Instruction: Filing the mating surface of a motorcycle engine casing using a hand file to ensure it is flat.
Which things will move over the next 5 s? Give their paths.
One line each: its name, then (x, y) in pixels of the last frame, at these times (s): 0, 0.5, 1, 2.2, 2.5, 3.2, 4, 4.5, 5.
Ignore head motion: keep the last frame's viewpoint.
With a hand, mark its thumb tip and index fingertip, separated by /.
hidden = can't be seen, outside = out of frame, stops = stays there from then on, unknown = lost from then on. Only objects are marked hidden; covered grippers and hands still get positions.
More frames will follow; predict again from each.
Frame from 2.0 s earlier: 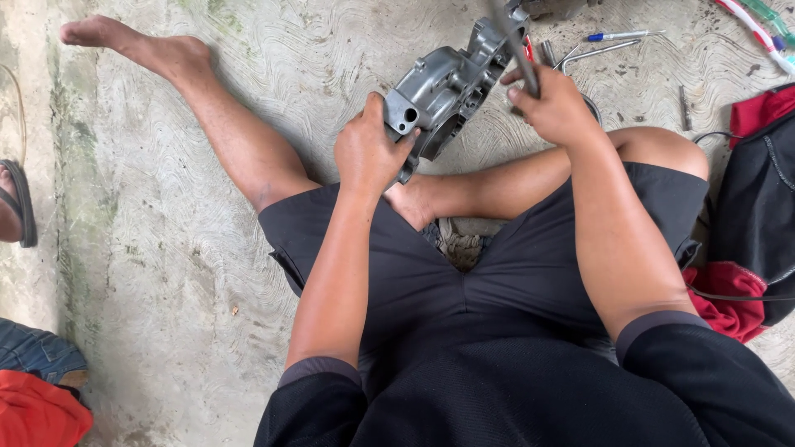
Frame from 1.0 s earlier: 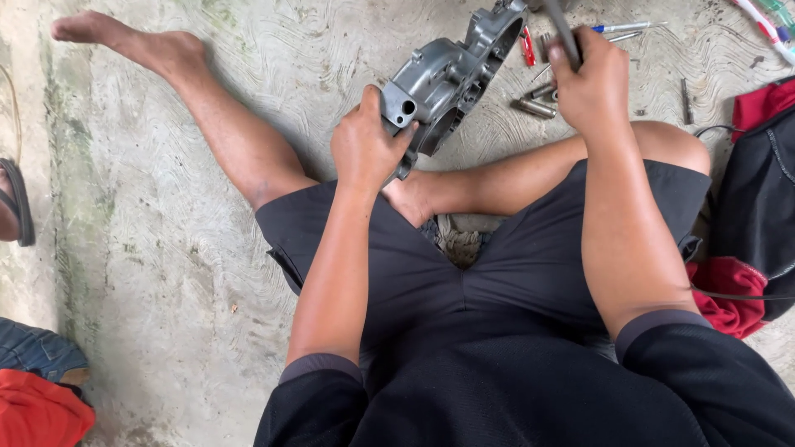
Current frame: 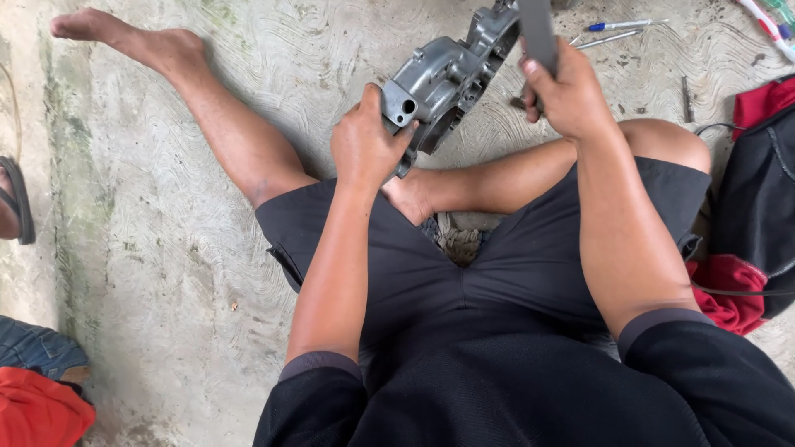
long flat hand file: (537, 25) (457, 58) (441, 86) (530, 11) (478, 47) (522, 20) (589, 10) (542, 14) (485, 46)
right hand: (528, 66)/(526, 51) (503, 111)/(514, 102) (502, 125)/(513, 119) (561, 68)/(566, 45) (533, 86)/(536, 70) (554, 66)/(555, 55) (572, 40)/(574, 37) (559, 47)/(566, 26) (536, 98)/(540, 78)

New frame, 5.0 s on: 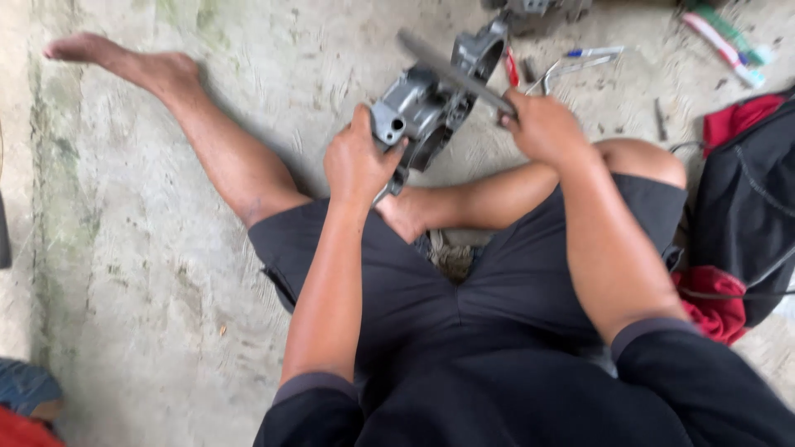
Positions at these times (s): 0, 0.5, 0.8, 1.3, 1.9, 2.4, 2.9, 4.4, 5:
gray metal engine casing half: (437, 97) (453, 84) (480, 79) (498, 75) (509, 74) (512, 76) (511, 80) stops
long flat hand file: (460, 77) (520, 76) (579, 71) outside outside (574, 85) (573, 85) (576, 87) (565, 83)
left hand: (402, 143)/(368, 120) (427, 138)/(392, 110) (447, 141)/(417, 115) (459, 138)/(436, 99) (466, 150)/(443, 106) (475, 146)/(450, 108) stops
right hand: (508, 124)/(510, 106) (554, 123)/(565, 121) (606, 114)/(614, 95) (630, 93)/(624, 86) (747, 53)/(741, 47) (578, 158)/(591, 146) (578, 157)/(589, 145) (602, 146)/(607, 136) (576, 148)/(585, 145)

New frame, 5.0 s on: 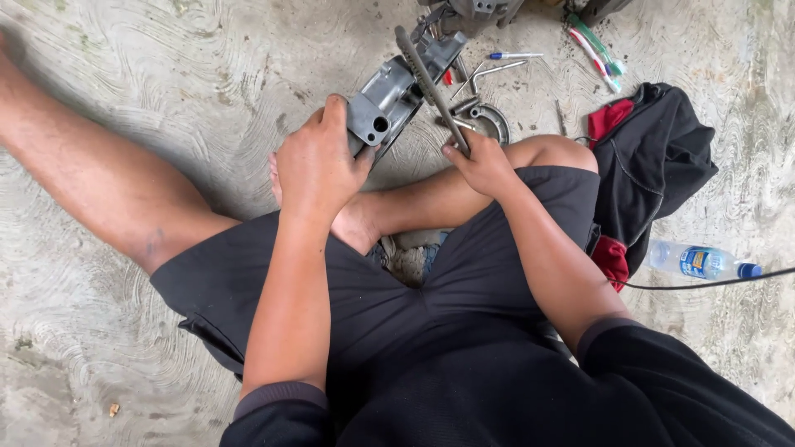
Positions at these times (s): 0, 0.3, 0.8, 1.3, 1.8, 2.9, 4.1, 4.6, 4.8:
long flat hand file: (431, 91) (435, 90) (443, 86) (488, 69) (441, 92) (436, 93) (474, 89) (436, 87) (428, 88)
right hand: (445, 152)/(450, 149) (461, 144)/(460, 131) (463, 135)/(467, 129) (477, 124)/(472, 119) (459, 149)/(473, 136) (471, 142)/(474, 123) (489, 132)/(495, 117) (506, 109)/(503, 103) (478, 119)/(479, 113)

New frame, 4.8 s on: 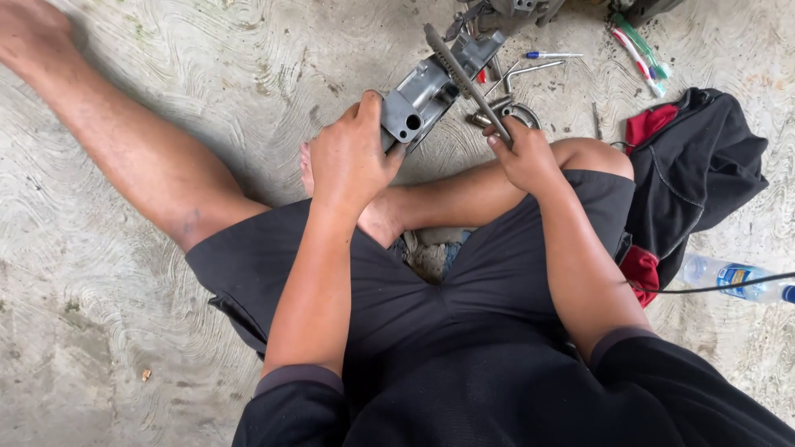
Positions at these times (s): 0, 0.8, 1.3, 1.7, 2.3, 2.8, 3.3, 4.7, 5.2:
long flat hand file: (467, 83) (468, 84) (467, 88) (466, 87) (532, 65) (508, 56) (624, 72) (550, 57) (540, 67)
right hand: (516, 117)/(517, 110) (478, 137)/(481, 124) (474, 140)/(477, 128) (473, 138)/(482, 124) (515, 110)/(510, 99) (519, 109)/(526, 95) (544, 111)/(550, 83) (534, 106)/(536, 106) (536, 115)/(543, 120)

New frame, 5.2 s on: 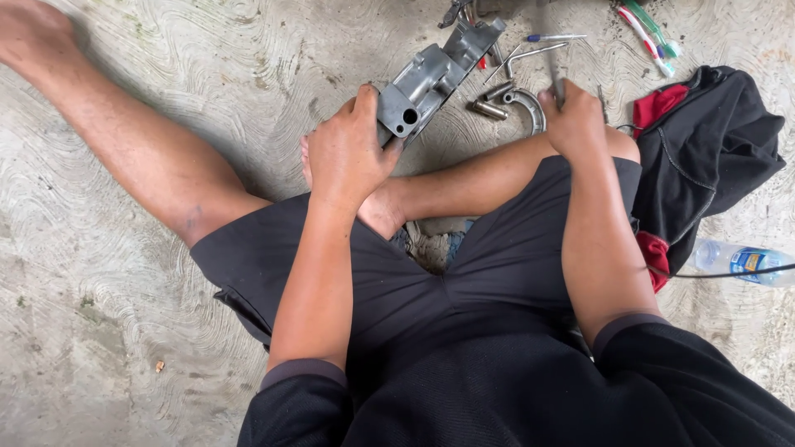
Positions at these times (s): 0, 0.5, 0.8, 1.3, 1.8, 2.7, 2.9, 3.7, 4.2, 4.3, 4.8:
long flat hand file: (548, 45) (527, 48) (625, 37) (616, 42) (510, 61) (553, 54) (513, 54) (610, 49) (542, 51) (581, 49) (544, 46)
left hand: (391, 141)/(367, 93) (386, 143)/(365, 107) (385, 152)/(369, 111) (380, 152)/(368, 117) stops
right hand: (545, 96)/(553, 101) (570, 100)/(574, 89) (607, 69)/(606, 51) (588, 63)/(578, 64) (554, 97)/(557, 81) (541, 91)/(544, 89) (539, 89)/(544, 86) (572, 69)/(564, 71) (549, 79)/(550, 80) (567, 67)/(567, 69) (549, 79)/(554, 53)

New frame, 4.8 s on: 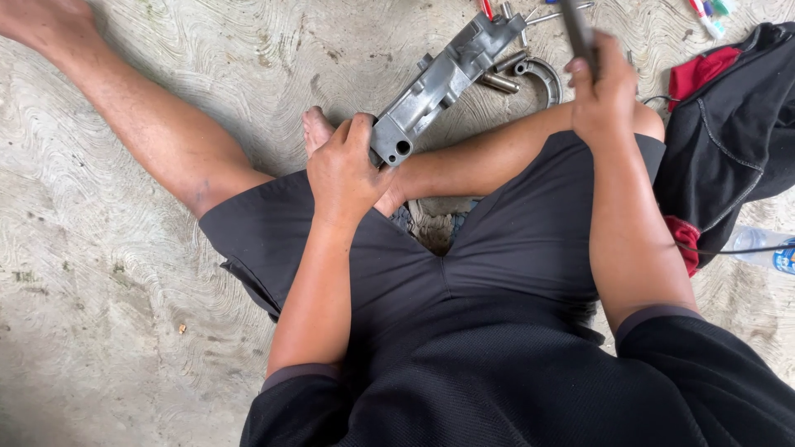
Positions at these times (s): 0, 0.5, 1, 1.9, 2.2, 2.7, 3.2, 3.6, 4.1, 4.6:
gray metal engine casing half: (446, 83) (446, 82) (446, 84) (446, 84) (447, 83) (445, 86) (445, 85) (448, 86) (445, 81) (414, 61)
long flat hand file: (575, 25) (648, 28) (567, 33) (542, 30) (535, 31) (544, 39) (599, 22) (576, 35) (541, 37) (449, 85)
left hand: (389, 152)/(368, 126) (388, 152)/(368, 127) (388, 151)/(367, 127) (390, 152)/(368, 128) (390, 156)/(368, 126) (387, 154)/(367, 129) (389, 153)/(367, 129) (389, 155)/(369, 127) (390, 145)/(369, 129) (387, 138)/(357, 111)
right hand: (580, 64)/(586, 34) (596, 53)/(594, 35) (584, 77)/(584, 63) (564, 75)/(555, 67) (564, 75)/(560, 63) (575, 78)/(579, 67) (592, 57)/(585, 53) (590, 71)/(595, 64) (547, 75)/(548, 63) (495, 123)/(504, 112)

